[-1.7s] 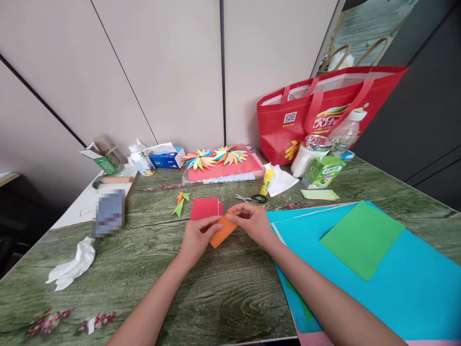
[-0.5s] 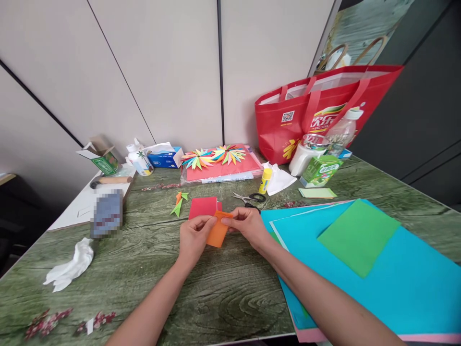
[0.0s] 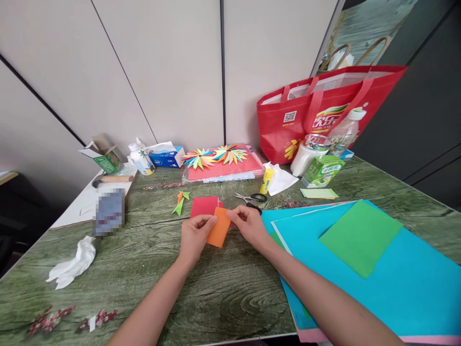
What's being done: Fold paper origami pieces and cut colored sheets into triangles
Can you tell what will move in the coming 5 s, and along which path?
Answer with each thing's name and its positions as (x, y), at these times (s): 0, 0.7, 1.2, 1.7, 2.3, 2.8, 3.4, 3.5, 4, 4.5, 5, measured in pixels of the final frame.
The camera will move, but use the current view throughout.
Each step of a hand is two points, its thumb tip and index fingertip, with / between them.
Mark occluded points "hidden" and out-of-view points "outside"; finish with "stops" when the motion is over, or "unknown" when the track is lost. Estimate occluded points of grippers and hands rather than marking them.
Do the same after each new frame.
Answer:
orange paper square: (220, 227) (218, 223) (214, 219) (214, 219) (207, 224) (207, 225) (214, 214) (212, 215) (215, 218) (227, 226) (228, 213)
left hand: (218, 218)/(218, 219) (215, 216)/(213, 218) (210, 213)/(209, 215) (210, 212)/(209, 216) (213, 215)/(210, 218) (214, 215)/(212, 220) (211, 213)/(215, 202) (213, 215)/(213, 203) (218, 217)/(216, 208) (221, 222)/(225, 215) (217, 222)/(216, 201)
right hand: (226, 213)/(232, 221) (219, 221)/(227, 227) (216, 225)/(217, 235) (216, 223)/(216, 230) (217, 225)/(220, 234) (220, 226)/(218, 224) (223, 216)/(223, 216) (223, 217)/(221, 216) (223, 222)/(221, 214) (233, 216)/(231, 214) (235, 206)/(238, 199)

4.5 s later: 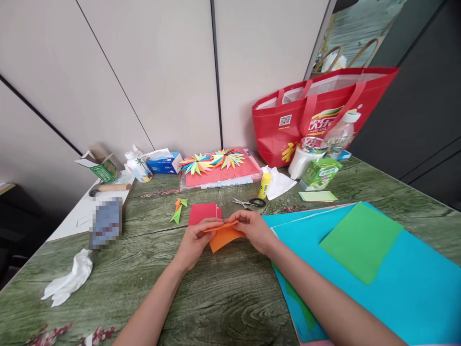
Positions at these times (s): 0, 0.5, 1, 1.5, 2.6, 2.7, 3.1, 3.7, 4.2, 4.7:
orange paper square: (225, 235) (227, 222) (217, 221) (222, 226) (222, 228) (222, 228) (222, 229) (222, 230) (222, 230) (218, 226)
left hand: (219, 232)/(224, 224) (215, 231)/(214, 210) (219, 230)/(212, 212) (217, 226)/(218, 222) (217, 228)/(216, 223) (218, 227)/(216, 223) (217, 227)/(216, 223) (214, 226)/(215, 224) (213, 226)/(214, 224) (208, 222)/(208, 220)
right hand: (231, 225)/(230, 223) (233, 214)/(237, 206) (231, 214)/(225, 217) (226, 225)/(226, 219) (224, 229)/(224, 220) (224, 229)/(224, 220) (225, 228)/(224, 221) (223, 231)/(223, 223) (222, 230)/(223, 222) (223, 223)/(226, 222)

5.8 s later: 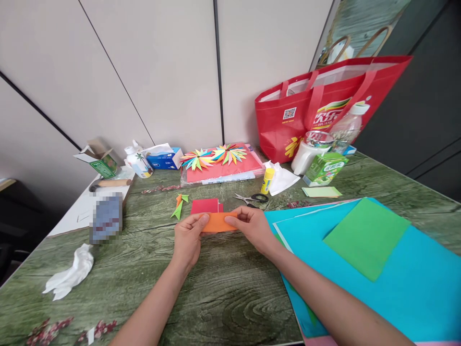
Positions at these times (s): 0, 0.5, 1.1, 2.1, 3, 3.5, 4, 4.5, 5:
left hand: (210, 217)/(210, 217) (212, 218)/(212, 217) (212, 219)/(213, 220) (208, 215)/(208, 215) (208, 215)/(208, 216) (218, 221)/(218, 220) (215, 218)/(214, 218) (226, 232)/(218, 223) (222, 229)/(218, 220)
right hand: (224, 220)/(228, 220) (228, 225)/(222, 227) (222, 229)/(224, 224) (229, 227)/(227, 219) (238, 214)/(235, 208) (227, 227)/(222, 225) (226, 233)/(221, 222) (228, 231)/(220, 221) (233, 228)/(223, 218)

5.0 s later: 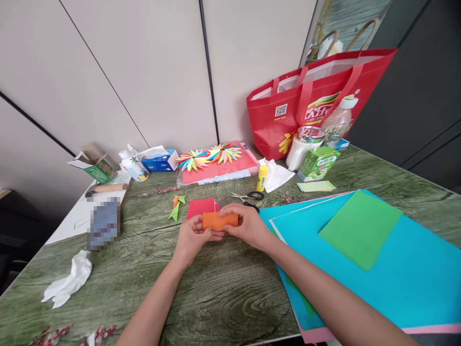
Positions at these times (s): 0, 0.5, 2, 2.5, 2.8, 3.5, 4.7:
orange paper square: (220, 221) (223, 219) (217, 219) (224, 213) (220, 210) (212, 211) (217, 215)
left hand: (217, 229)/(214, 220) (214, 227)/(209, 214) (213, 220)/(214, 210) (211, 224)/(214, 204) (225, 237)/(230, 222) (217, 224)/(194, 199) (219, 225)/(216, 217)
right hand: (228, 227)/(218, 218) (232, 223)/(222, 214) (231, 213)/(232, 205) (234, 213)/(227, 205) (230, 214)/(225, 206) (220, 230)/(217, 212) (218, 230)/(221, 202)

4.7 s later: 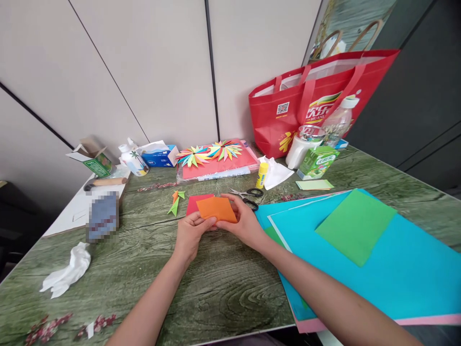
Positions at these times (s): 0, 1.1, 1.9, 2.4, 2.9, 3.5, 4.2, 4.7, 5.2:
left hand: (218, 219)/(215, 212) (217, 220)/(216, 213) (220, 222)/(218, 215) (215, 217)/(212, 213) (220, 224)/(214, 215) (211, 214)/(209, 208) (217, 216)/(214, 225) (214, 216)/(216, 211) (215, 229)/(217, 211)
right hand: (218, 224)/(221, 197) (219, 225)/(220, 201) (219, 228)/(216, 222) (218, 226)/(215, 212) (220, 224)/(217, 212) (222, 222)/(219, 210) (226, 212)/(234, 202) (229, 210)/(225, 206) (224, 212)/(223, 206)

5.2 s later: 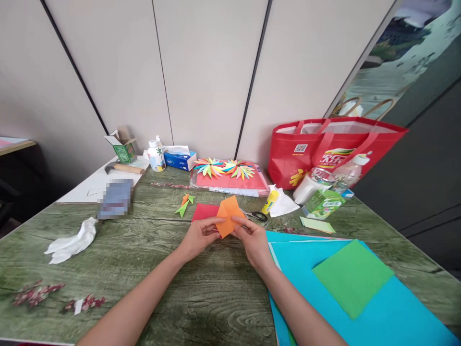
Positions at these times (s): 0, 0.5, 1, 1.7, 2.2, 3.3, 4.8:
orange paper square: (229, 216) (224, 216) (223, 218) (230, 228) (229, 232) (233, 229) (234, 230)
left hand: (222, 237)/(226, 222) (223, 237)/(222, 218) (218, 226)/(216, 218) (225, 232)/(220, 218) (226, 233)/(224, 230) (226, 232)/(224, 231) (225, 233)/(224, 234)
right hand: (234, 224)/(232, 218) (228, 229)/(228, 219) (223, 233)/(225, 230) (227, 235)/(227, 219) (225, 237)/(225, 224) (226, 234)/(226, 226) (227, 232)/(229, 225)

